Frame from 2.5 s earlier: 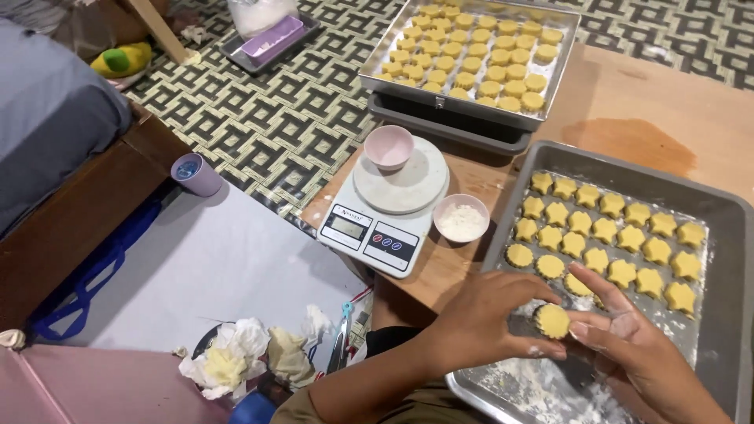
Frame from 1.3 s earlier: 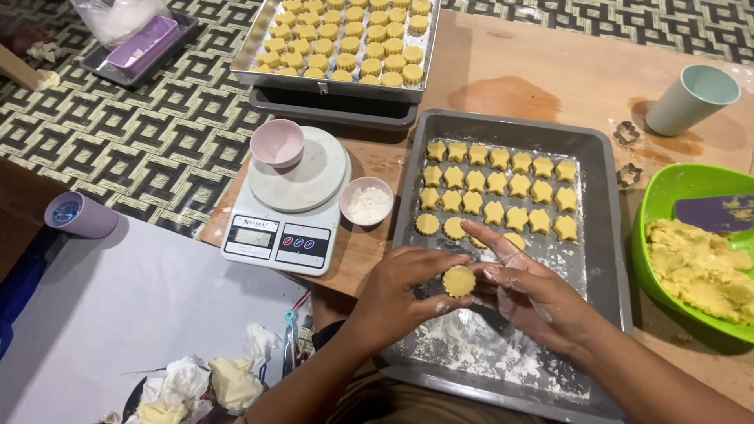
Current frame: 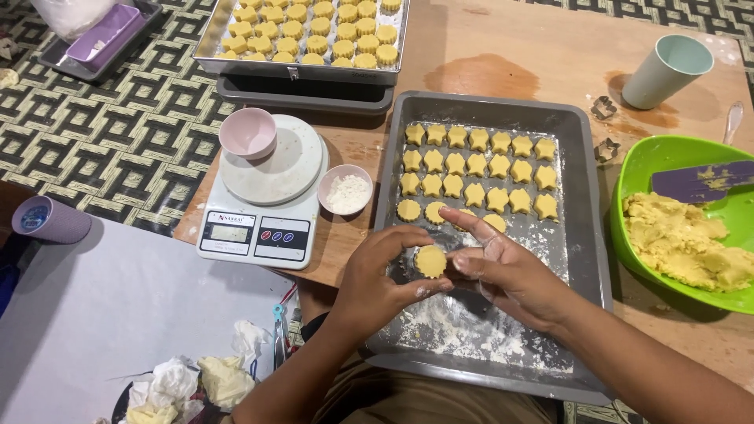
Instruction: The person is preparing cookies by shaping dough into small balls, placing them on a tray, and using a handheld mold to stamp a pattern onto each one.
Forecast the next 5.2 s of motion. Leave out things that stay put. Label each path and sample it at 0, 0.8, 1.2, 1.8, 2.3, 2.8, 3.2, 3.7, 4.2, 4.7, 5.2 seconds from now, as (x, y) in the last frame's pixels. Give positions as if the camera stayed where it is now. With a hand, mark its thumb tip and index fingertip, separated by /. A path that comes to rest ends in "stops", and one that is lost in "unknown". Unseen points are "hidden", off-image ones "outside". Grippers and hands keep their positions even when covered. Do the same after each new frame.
round fluted metal cookie cutter: (430, 263) (430, 273) (437, 272) (435, 270) (435, 271) (431, 271) (431, 271) (433, 265) (434, 272) (435, 272) (403, 261)
round scalloped cookie dough piece: (431, 261) (431, 274) (437, 272) (435, 270) (435, 271) (431, 272) (431, 272) (436, 265) (436, 272) (438, 272) (445, 278)
left hand: (447, 287)/(432, 244) (453, 303)/(428, 258) (450, 300)/(447, 250) (445, 293)/(440, 246) (446, 292)/(441, 245) (445, 291)/(437, 249) (445, 291)/(439, 247) (426, 276)/(436, 244) (422, 273)/(441, 249) (418, 273)/(438, 249) (419, 278)/(430, 247)
right hand: (456, 262)/(444, 214) (449, 269)/(446, 218) (455, 266)/(449, 216) (471, 251)/(447, 214) (468, 251)/(446, 214) (470, 248)/(448, 213) (470, 249)/(446, 215) (449, 267)/(438, 228) (442, 268)/(434, 232) (449, 264)/(435, 231) (452, 272)/(438, 231)

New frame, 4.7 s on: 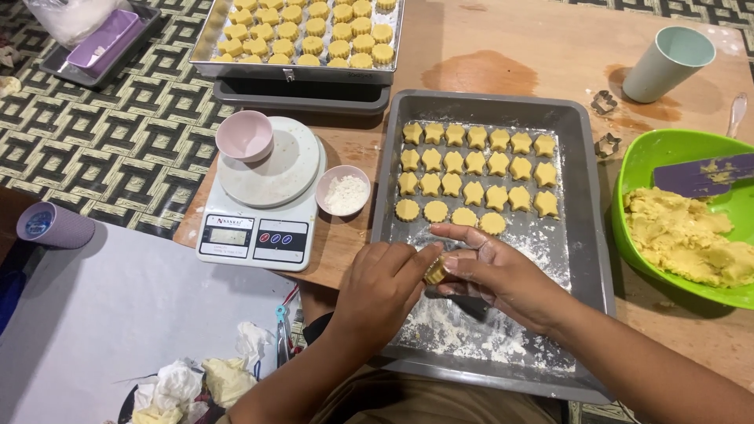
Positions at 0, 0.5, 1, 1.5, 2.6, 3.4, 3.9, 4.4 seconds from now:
round fluted metal cookie cutter: (432, 271) (400, 261) (368, 252) (370, 239) stops
round scalloped cookie dough piece: (436, 271) (443, 277) (467, 307) (527, 234) (502, 276) (500, 277) (500, 280) (506, 296)
left hand: (415, 272)/(435, 248) (417, 277)/(427, 247) (391, 260)/(372, 224) (389, 253)/(371, 220) stops
right hand: (446, 264)/(432, 230) (450, 271)/(435, 230) (460, 320)/(427, 281) (525, 243)/(508, 206) (602, 344)/(532, 284) (492, 297)/(491, 261) (495, 299)/(490, 269) (496, 322)/(492, 298)

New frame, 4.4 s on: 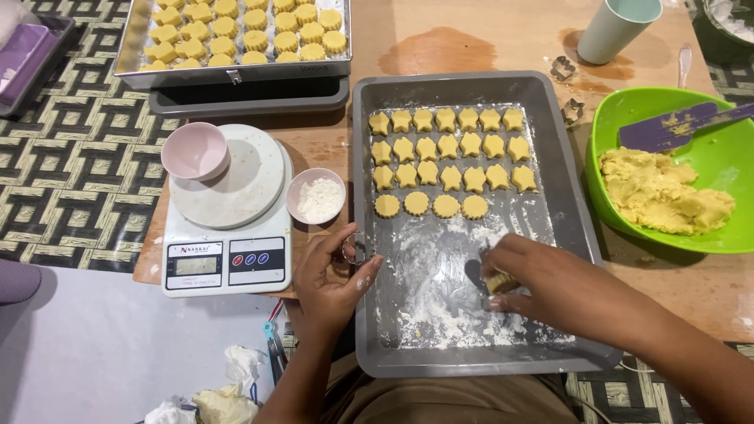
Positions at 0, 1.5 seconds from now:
round scalloped cookie dough piece: (497, 280) (504, 209)
right hand: (493, 310)/(486, 286) (512, 223)/(488, 164)

